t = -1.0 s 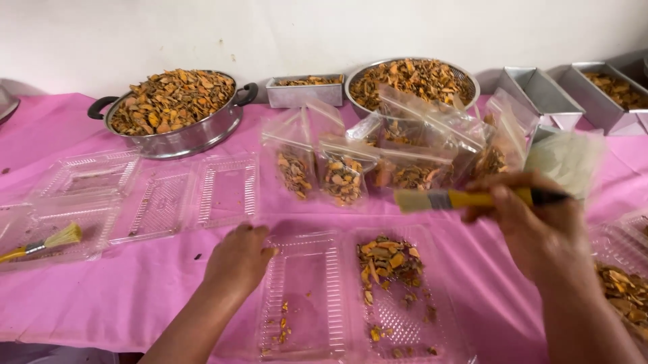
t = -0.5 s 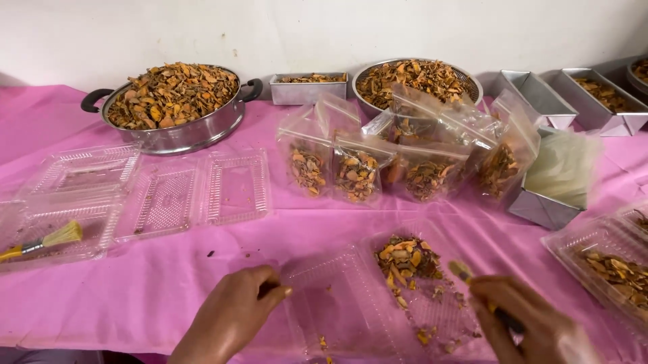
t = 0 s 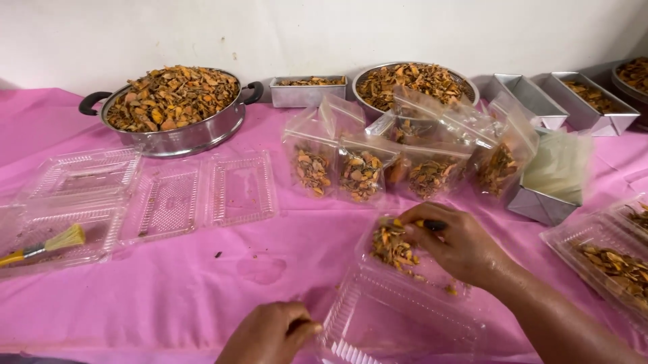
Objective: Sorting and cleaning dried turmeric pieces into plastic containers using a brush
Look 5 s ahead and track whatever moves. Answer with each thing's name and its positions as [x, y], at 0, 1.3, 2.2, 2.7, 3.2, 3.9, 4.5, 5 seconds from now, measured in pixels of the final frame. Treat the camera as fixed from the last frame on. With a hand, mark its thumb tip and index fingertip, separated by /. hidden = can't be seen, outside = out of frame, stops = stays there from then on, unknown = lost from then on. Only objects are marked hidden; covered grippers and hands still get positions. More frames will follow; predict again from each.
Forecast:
yellow brush with black-tipped handle: [417, 224] [418, 228] [393, 219] [432, 242] [417, 215] [402, 226] [397, 245] [498, 249]
clear clamshell container with turmeric pieces: [407, 293] [427, 292] [436, 283] [437, 279] [435, 275] [439, 280] [434, 280] [433, 277]
left hand: [318, 328]/[310, 334] [336, 282]/[323, 261] [361, 271]/[332, 242] [349, 267]/[336, 240] [352, 272]/[339, 241] [348, 271]/[329, 239] [345, 273]/[317, 236] [346, 274]/[318, 238]
right hand: [409, 232]/[402, 228] [417, 230]/[410, 229] [396, 225]/[386, 224] [428, 234]/[423, 237] [414, 223]/[407, 224] [401, 230]/[396, 235] [397, 251]/[389, 247] [501, 276]/[481, 263]

